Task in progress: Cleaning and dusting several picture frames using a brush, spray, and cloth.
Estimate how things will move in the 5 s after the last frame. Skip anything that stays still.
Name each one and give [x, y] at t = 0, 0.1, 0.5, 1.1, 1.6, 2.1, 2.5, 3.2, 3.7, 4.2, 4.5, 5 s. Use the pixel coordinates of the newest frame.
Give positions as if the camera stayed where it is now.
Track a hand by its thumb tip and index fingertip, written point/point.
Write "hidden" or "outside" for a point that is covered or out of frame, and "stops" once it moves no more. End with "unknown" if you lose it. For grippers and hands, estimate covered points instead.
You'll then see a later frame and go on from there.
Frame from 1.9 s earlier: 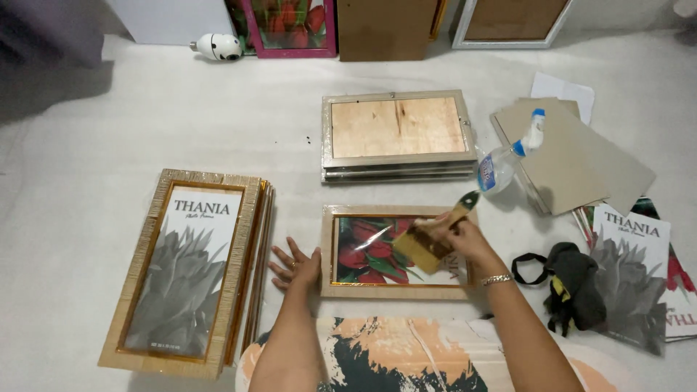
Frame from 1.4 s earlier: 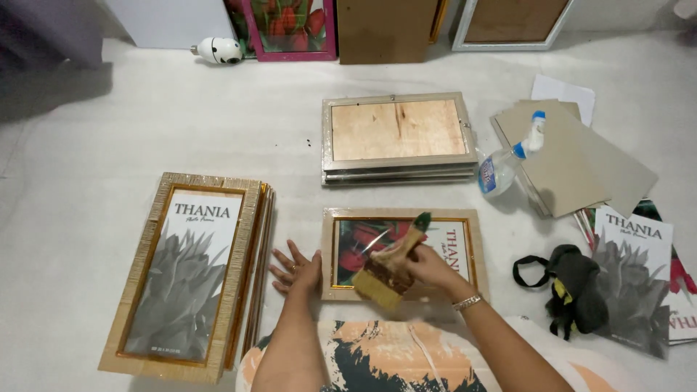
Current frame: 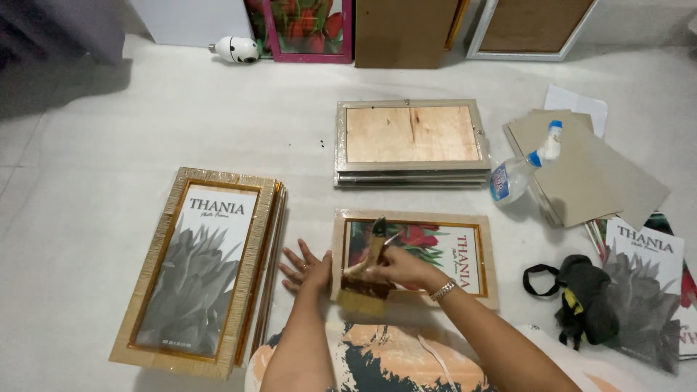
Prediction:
wide wooden paintbrush: [370, 274] [369, 275] [383, 201] [373, 184] [425, 216] [418, 233] [414, 242] [371, 262] [524, 268] [375, 276] [450, 279] [464, 283]
right hand: [366, 274]/[370, 274] [364, 273]/[371, 273] [376, 205]/[385, 204] [361, 190]/[373, 192] [417, 217]/[426, 214] [407, 231]/[417, 232] [408, 246]/[418, 247] [358, 264]/[370, 270] [518, 265]/[524, 260] [376, 283]/[375, 271] [452, 284]/[454, 268] [476, 287]/[469, 271]

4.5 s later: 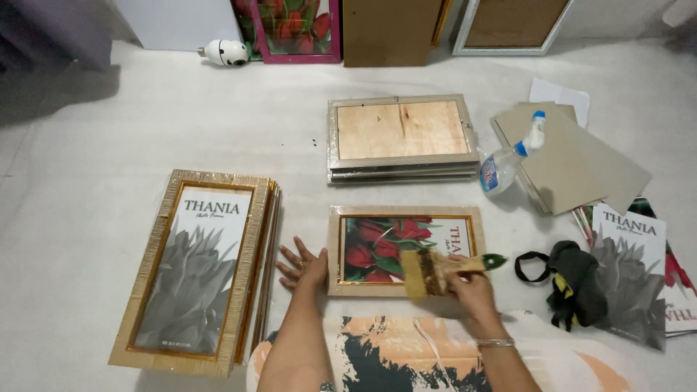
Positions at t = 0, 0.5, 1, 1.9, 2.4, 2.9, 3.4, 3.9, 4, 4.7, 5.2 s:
wide wooden paintbrush: [443, 269] [457, 272] [477, 208] [396, 267] [399, 216] [407, 191] [362, 247] [358, 267] [356, 260] [390, 208] [461, 218]
right hand: [445, 273]/[446, 258] [469, 275]/[461, 260] [468, 210]/[477, 216] [399, 265]/[398, 262] [394, 220]/[399, 212] [401, 191]/[411, 189] [362, 245]/[362, 246] [356, 271]/[356, 263] [354, 262]/[354, 255] [388, 212]/[395, 207] [455, 221]/[464, 219]

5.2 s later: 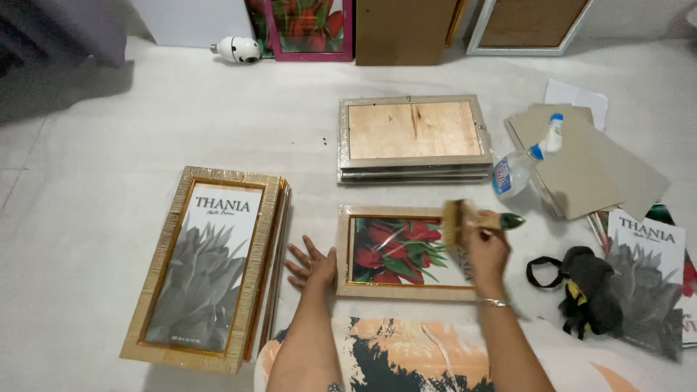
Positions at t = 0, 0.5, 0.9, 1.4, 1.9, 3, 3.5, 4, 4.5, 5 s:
wide wooden paintbrush: [474, 222] [423, 231] [514, 241] [400, 251] [491, 252] [508, 258] [520, 227] [533, 239] stops
right hand: [468, 225]/[477, 223] [423, 234]/[432, 233] [502, 240]/[515, 233] [387, 251]/[398, 256] [481, 253]/[492, 246] [506, 256]/[513, 245] [512, 229]/[516, 228] [536, 260]/[507, 236] [528, 215]/[532, 209] [518, 153]/[540, 149]

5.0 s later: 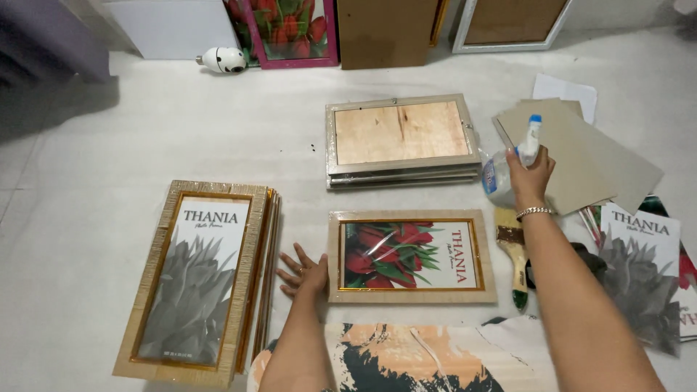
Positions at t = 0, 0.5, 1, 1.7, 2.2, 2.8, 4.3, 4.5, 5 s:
clear spray bottle with blue nozzle: [510, 169] [501, 254] [548, 296] [482, 269] [518, 170] stops
black cloth with strap: [583, 267] [583, 267] [583, 267] [583, 267] [583, 267] [583, 267] [399, 288] [405, 284] [513, 303]
left hand: [323, 255]/[294, 246] [323, 257]/[294, 249] [323, 258]/[294, 248] [322, 259]/[293, 250] [323, 256]/[294, 248] [321, 256]/[293, 247] [303, 280]/[309, 263] [312, 281]/[315, 259] [309, 277]/[309, 261]
right hand: [505, 154]/[527, 149] [496, 207]/[492, 210] [489, 260]/[511, 277] [469, 226]/[473, 222] [519, 155]/[544, 144] [497, 239]/[501, 227] [351, 294]/[348, 271] [378, 284]/[366, 268] [481, 283]/[466, 261]

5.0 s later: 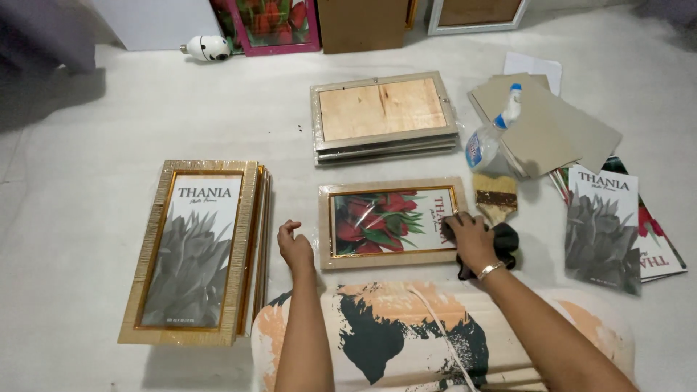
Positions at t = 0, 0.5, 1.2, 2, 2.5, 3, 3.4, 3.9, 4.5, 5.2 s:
black cloth with strap: [487, 243] [361, 243] [428, 226] [451, 213] [363, 236] [388, 209] [462, 210] [367, 211] [434, 214] [346, 230]
left hand: [300, 240]/[300, 225] [293, 242]/[293, 228] [298, 234]/[294, 224] [299, 229]/[295, 223] [314, 227]/[312, 224] [315, 229]/[313, 226] [318, 231]/[316, 227] [319, 230]/[317, 227] [316, 226]/[316, 227] [307, 222]/[317, 229]
right hand: [461, 239]/[447, 221] [341, 255]/[328, 235] [409, 221]/[412, 202] [438, 211]/[438, 188] [343, 243]/[337, 218] [378, 213]/[370, 187] [452, 199]/[461, 181] [340, 212]/[345, 189] [425, 224]/[416, 195] [324, 234]/[320, 207]

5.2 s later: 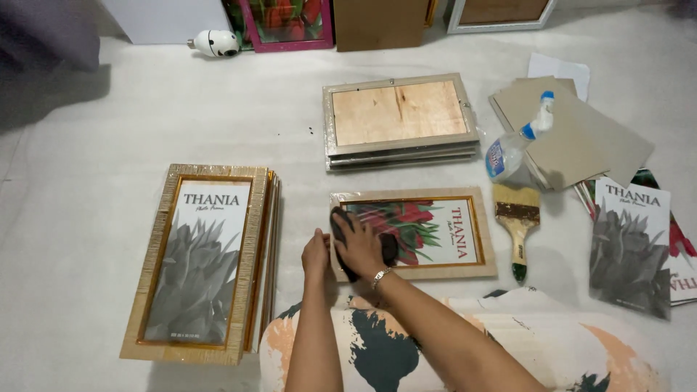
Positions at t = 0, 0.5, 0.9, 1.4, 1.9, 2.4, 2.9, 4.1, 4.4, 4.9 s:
black cloth with strap: [362, 242] [435, 251] [468, 251] [362, 248] [475, 255] [413, 257] [372, 258] [351, 234] [441, 214] [420, 210]
left hand: [320, 229]/[329, 236] [321, 230]/[331, 236] [321, 229]/[330, 235] [310, 226]/[326, 236] [311, 229]/[327, 237] [312, 228]/[328, 236] [300, 229]/[324, 235] [306, 228]/[327, 235] [310, 226]/[328, 234] [312, 226]/[330, 234]
right hand: [338, 243]/[335, 215] [434, 259]/[414, 245] [447, 250]/[445, 234] [343, 269]/[331, 241] [470, 265]/[450, 256] [402, 273]/[386, 253] [369, 274]/[349, 255] [348, 244]/[335, 217] [438, 223]/[432, 196] [410, 213]/[412, 190]

